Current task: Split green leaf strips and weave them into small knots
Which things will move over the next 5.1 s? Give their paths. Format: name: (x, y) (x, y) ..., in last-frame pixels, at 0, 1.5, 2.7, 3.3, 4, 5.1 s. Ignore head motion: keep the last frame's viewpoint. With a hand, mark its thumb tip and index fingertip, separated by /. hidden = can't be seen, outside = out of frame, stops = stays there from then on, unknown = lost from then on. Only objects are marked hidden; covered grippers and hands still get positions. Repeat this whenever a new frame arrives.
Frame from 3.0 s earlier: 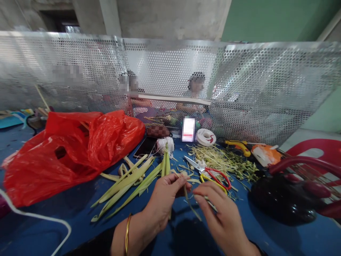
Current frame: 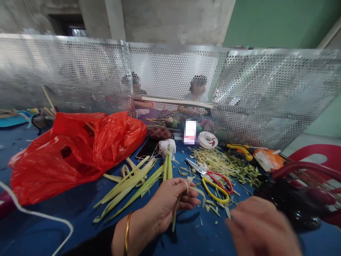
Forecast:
pale green woven leaf strip: (188, 187) (196, 193) (198, 200) (198, 199) (199, 203) (197, 194)
left hand: (191, 184)/(193, 186) (199, 190)/(197, 195) (199, 199)/(201, 202) (202, 200)/(201, 206) (204, 205)/(203, 209) (198, 196)/(199, 198)
right hand: (222, 217)/(215, 209) (195, 187)/(196, 196) (208, 190)/(198, 193) (200, 190)/(199, 201) (196, 191)/(201, 201) (206, 188)/(204, 194)

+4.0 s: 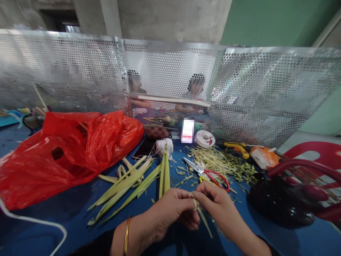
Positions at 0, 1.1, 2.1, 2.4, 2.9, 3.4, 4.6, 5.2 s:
pale green woven leaf strip: (196, 203) (194, 194) (194, 194) (195, 196) (195, 194) (194, 191) (198, 209) (209, 227)
left hand: (200, 205)/(200, 210) (195, 196)/(196, 198) (193, 195)/(198, 199) (193, 191)/(199, 199) (196, 193)/(199, 201) (198, 193)/(195, 197) (201, 218)/(203, 220) (212, 242)/(218, 245)
right hand: (193, 190)/(198, 200) (203, 187)/(201, 194) (201, 191)/(205, 200) (202, 193)/(209, 205) (199, 194)/(200, 205) (197, 193)/(197, 203) (194, 201)/(199, 210) (196, 189)/(199, 198)

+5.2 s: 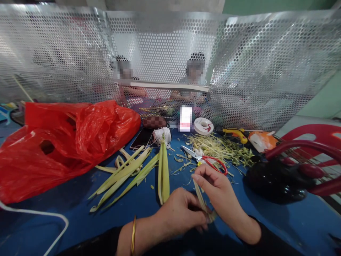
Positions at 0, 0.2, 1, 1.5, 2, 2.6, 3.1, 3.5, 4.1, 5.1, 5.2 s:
pale green woven leaf strip: (205, 208) (203, 197) (190, 179) (192, 182) (199, 194) (193, 184) (191, 181) (191, 179) (184, 169) stops
left hand: (208, 220)/(213, 222) (206, 200)/(206, 207) (190, 176)/(191, 185) (194, 178)/(194, 190) (205, 198)/(205, 209) (195, 182)/(199, 192) (196, 172)/(189, 192) (195, 171)/(194, 187) (184, 163)/(190, 168) (188, 165)/(191, 164) (188, 166)/(191, 164)
right hand: (193, 174)/(196, 182) (194, 170)/(193, 175) (195, 177)/(193, 180) (196, 179)/(194, 178) (189, 180)/(194, 187) (193, 175)/(196, 188) (195, 171)/(198, 181) (196, 170)/(198, 180) (181, 190)/(178, 184) (187, 192)/(192, 206) (186, 195)/(191, 209)

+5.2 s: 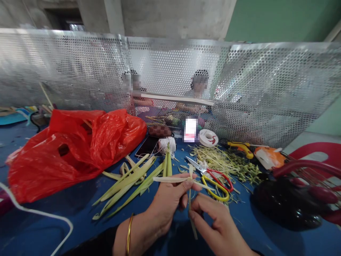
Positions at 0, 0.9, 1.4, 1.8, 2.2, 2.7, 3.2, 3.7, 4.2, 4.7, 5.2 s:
pale green woven leaf strip: (191, 181) (190, 184) (195, 191) (200, 198) (197, 205) (200, 210) (197, 195) (199, 196) (194, 185) stops
left hand: (194, 178)/(197, 177) (198, 181)/(193, 186) (203, 189)/(202, 200) (204, 203)/(207, 212) (207, 220)/(202, 230) (213, 228)/(208, 238) (200, 181)/(205, 204) (204, 194)/(207, 204) (203, 189)/(202, 188) (202, 186)/(200, 178) (201, 188)/(201, 186)
right hand: (192, 209)/(197, 226) (207, 190)/(208, 200) (199, 187)/(196, 191) (200, 187)/(203, 195) (197, 196)/(195, 189) (197, 198)/(201, 206) (203, 188)/(201, 199) (207, 184)/(205, 188) (201, 189)/(203, 200) (196, 200)/(196, 197) (197, 199)/(196, 209)

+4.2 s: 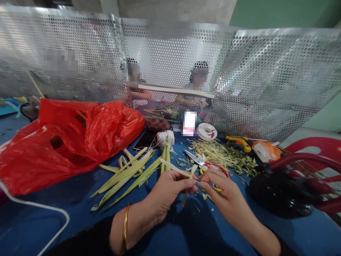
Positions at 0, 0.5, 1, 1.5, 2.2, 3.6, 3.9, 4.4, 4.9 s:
pale green woven leaf strip: (192, 177) (192, 173) (192, 176) (190, 174) (189, 178) (194, 185) (196, 188) (196, 193) (198, 200)
left hand: (200, 181)/(200, 180) (200, 178)/(198, 171) (199, 180)/(198, 178) (199, 177)/(195, 171) (196, 174)/(196, 178) (196, 172)/(200, 186) (204, 190)/(203, 195) (208, 198)/(206, 206) (212, 210)/(209, 218)
right hand: (199, 181)/(200, 192) (194, 191)/(193, 189) (195, 190)/(193, 200) (193, 190)/(194, 201) (191, 194)/(192, 204) (198, 178)/(196, 181) (197, 181)/(199, 189) (201, 180)/(197, 170) (195, 186)/(194, 194)

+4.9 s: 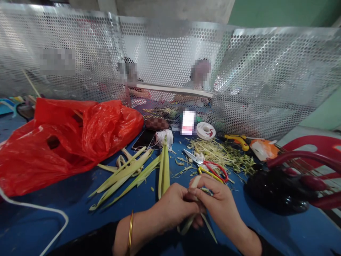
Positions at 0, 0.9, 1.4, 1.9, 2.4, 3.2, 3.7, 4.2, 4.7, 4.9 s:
pale green woven leaf strip: (196, 199) (188, 173) (189, 177) (190, 178) (195, 186) (191, 176) (190, 177) (189, 176) (194, 184) (191, 180)
left hand: (210, 209)/(207, 216) (196, 175)/(194, 170) (199, 181)/(195, 174) (197, 178)/(192, 177) (202, 187)/(199, 195) (199, 180)/(197, 177) (197, 181)/(193, 177) (195, 176)/(195, 176) (202, 188)/(201, 194) (200, 179)/(199, 186)
right hand: (194, 185)/(193, 193) (194, 190)/(194, 188) (191, 192)/(194, 204) (197, 182)/(195, 189) (197, 177)/(198, 186) (192, 188)/(201, 184) (190, 190)/(196, 206) (199, 180)/(194, 177) (198, 179)/(199, 187) (197, 178)/(193, 180)

